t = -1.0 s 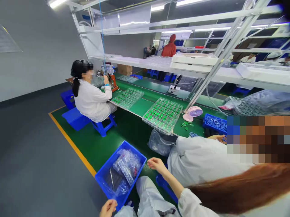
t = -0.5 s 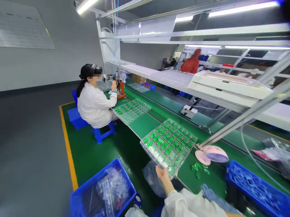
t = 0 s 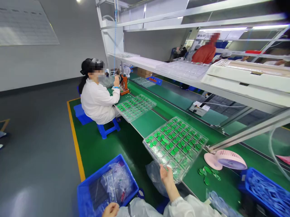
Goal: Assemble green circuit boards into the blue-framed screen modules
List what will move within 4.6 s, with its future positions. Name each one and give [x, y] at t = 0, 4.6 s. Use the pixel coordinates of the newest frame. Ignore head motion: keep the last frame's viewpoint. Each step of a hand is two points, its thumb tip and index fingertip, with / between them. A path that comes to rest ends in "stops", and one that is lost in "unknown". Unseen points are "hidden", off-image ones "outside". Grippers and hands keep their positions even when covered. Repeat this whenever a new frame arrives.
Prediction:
clear tray partly filled with green circuit boards: [176, 145] [184, 144]
right hand: [166, 164]/[163, 163] [192, 167]/[188, 163]

